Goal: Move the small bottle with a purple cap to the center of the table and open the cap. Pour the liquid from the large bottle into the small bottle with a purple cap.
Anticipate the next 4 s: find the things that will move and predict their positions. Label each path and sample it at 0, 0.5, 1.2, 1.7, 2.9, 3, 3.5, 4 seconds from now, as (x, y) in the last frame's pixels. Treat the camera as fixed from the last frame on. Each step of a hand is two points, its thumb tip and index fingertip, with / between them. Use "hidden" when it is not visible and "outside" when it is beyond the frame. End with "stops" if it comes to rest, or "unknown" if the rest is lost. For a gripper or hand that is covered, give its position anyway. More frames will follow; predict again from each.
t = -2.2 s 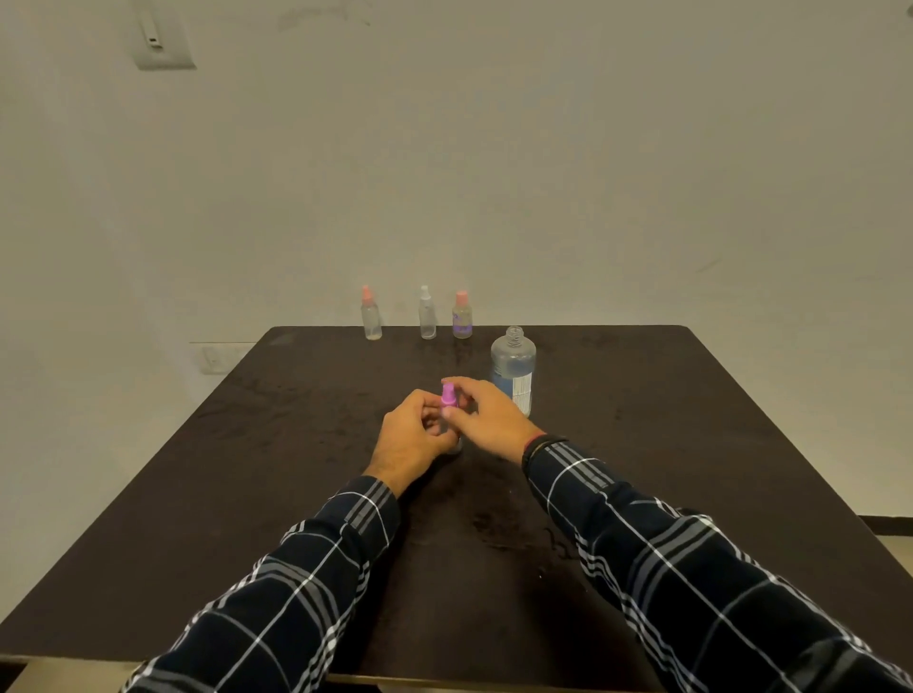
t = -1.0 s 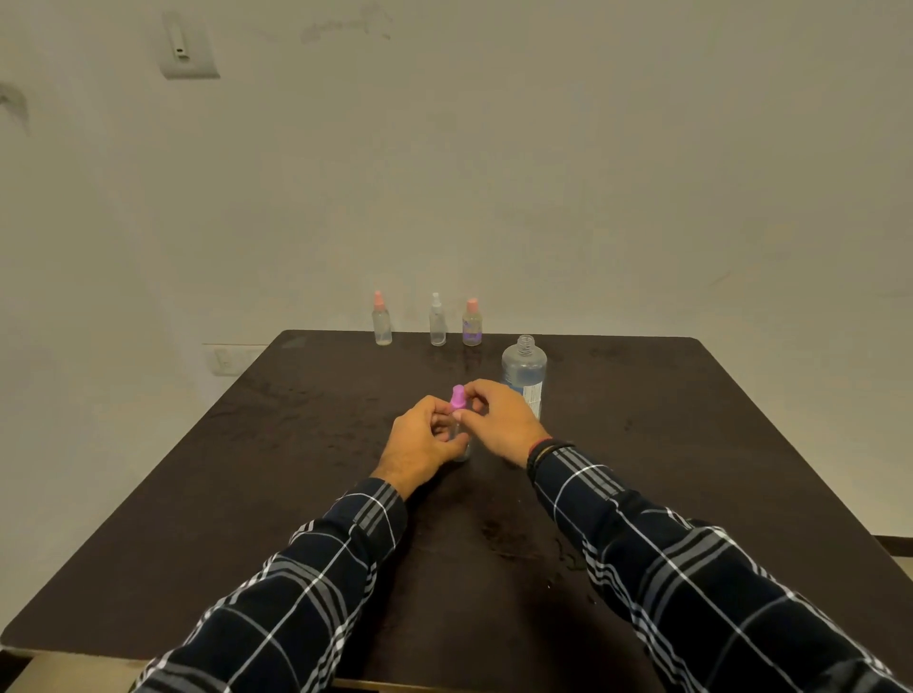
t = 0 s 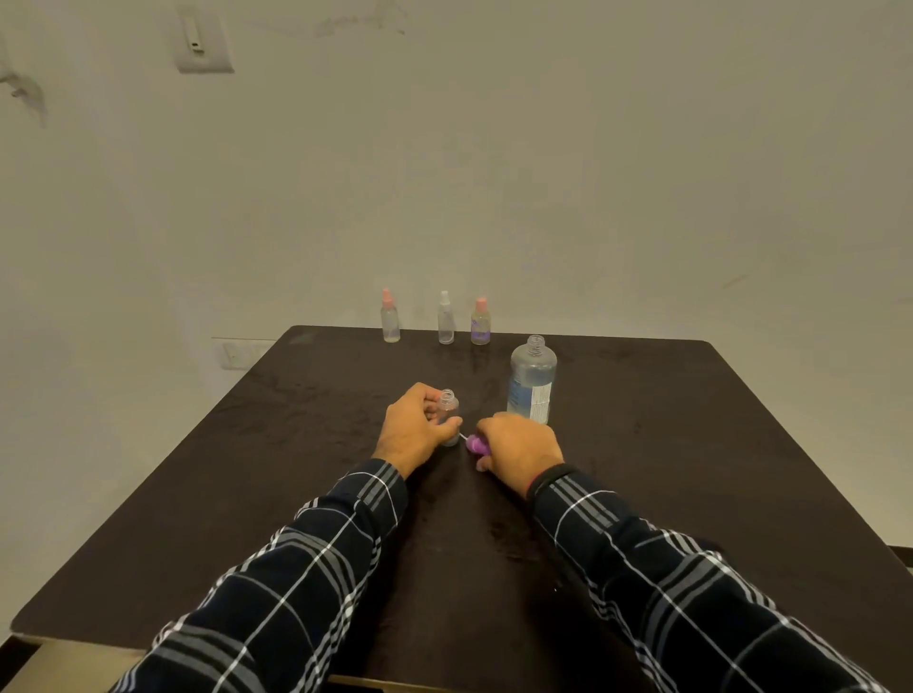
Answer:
large clear bottle with blue and white label: (532, 381) (532, 381) (493, 381) (482, 387) stops
right hand: (478, 456)/(486, 441) (517, 388)/(562, 350) (489, 413)/(494, 356) (484, 421)/(479, 363) (488, 410)/(473, 359) (487, 409)/(472, 359) (489, 405)/(472, 357) (491, 400)/(471, 354)

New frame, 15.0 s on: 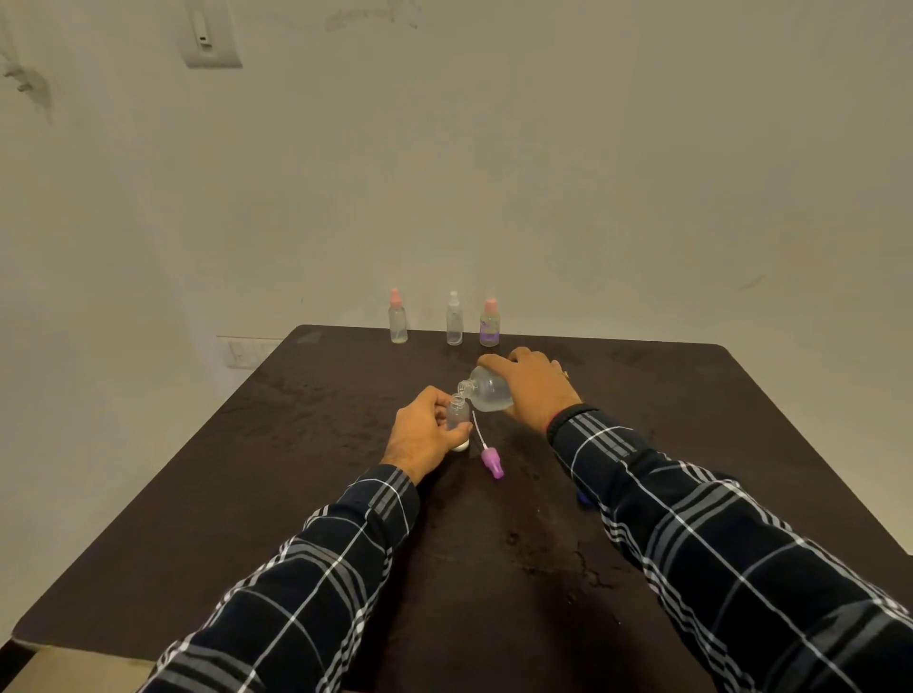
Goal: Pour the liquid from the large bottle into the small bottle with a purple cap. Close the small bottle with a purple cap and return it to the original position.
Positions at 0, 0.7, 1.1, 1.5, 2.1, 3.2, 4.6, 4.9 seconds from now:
purple spray cap with dip tube: (491, 460) (491, 460) (491, 460) (499, 448) (518, 362) (458, 385) (458, 394) (456, 386)
large clear bottle with blue and white label: (496, 387) (538, 388) (541, 390) (541, 390) (541, 390) (541, 390) (541, 390) (524, 378)
right hand: (503, 407)/(483, 360) (502, 411)/(537, 375) (490, 414)/(512, 421) (493, 444)/(503, 439) (487, 365)/(489, 369) (438, 375)/(477, 402) (498, 377)/(554, 348) (496, 387)/(532, 365)

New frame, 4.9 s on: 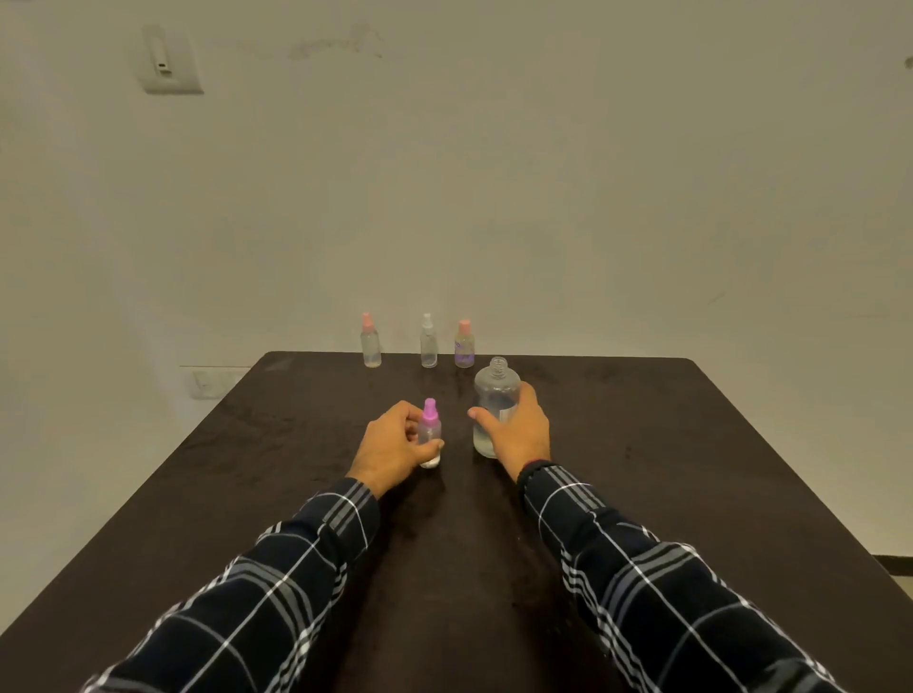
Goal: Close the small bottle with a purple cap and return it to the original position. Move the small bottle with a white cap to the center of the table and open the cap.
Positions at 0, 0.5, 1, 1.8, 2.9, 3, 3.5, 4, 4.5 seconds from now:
small clear bottle for the purple spray cap: (429, 440) (405, 372) (403, 363) (406, 349) stops
purple spray cap with dip tube: (429, 412) (402, 345) (401, 337) (402, 326) stops
large clear bottle with blue and white label: (495, 409) (494, 361) (488, 353) (486, 349) (494, 359) (498, 365) (511, 414) stops
small clear bottle for the white spray cap: (428, 349) (428, 349) (428, 349) (428, 349) (432, 381) (429, 398) (446, 458) stops
white spray cap with dip tube: (427, 321) (427, 321) (427, 321) (427, 321) (430, 349) (425, 365) (446, 421) stops
left hand: (440, 446)/(428, 424) (415, 367)/(398, 354) (411, 359)/(398, 347) (404, 345)/(393, 323) (433, 354)/(428, 351) (434, 375)/(428, 366) (456, 437)/(454, 424) (444, 464)/(441, 451) (451, 463)/(443, 449)
right hand: (471, 411)/(506, 387) (479, 392)/(512, 367) (481, 390)/(511, 363) (483, 392)/(510, 366) (480, 396)/(510, 372) (481, 400)/(511, 377) (479, 434)/(540, 393) (425, 430)/(441, 424) (439, 435)/(449, 411)

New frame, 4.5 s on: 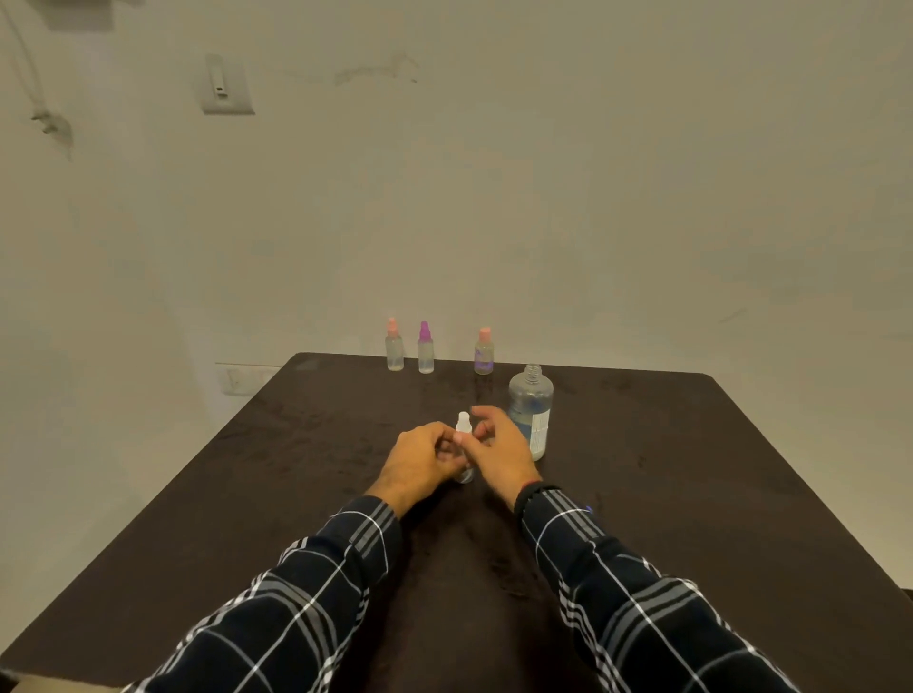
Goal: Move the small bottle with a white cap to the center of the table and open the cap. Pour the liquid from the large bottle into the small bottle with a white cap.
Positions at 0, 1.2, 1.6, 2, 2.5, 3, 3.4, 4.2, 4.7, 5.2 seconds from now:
large clear bottle with blue and white label: (529, 412) (529, 412) (529, 412) (529, 412) (529, 412) (529, 412) (523, 413) (490, 415) stops
small clear bottle for the white spray cap: (464, 463) (465, 461) (464, 460) (464, 456) (459, 449) stops
white spray cap with dip tube: (464, 424) (465, 422) (466, 421) (474, 403) (509, 406) (458, 492) stops
right hand: (459, 434)/(469, 412) (461, 430)/(472, 400) (461, 436)/(465, 407) (469, 413)/(475, 397) (502, 418)/(504, 399) (480, 471)/(490, 458) (503, 421)/(542, 385) (494, 437)/(488, 389) (497, 431)/(488, 387) (498, 428)/(487, 384)

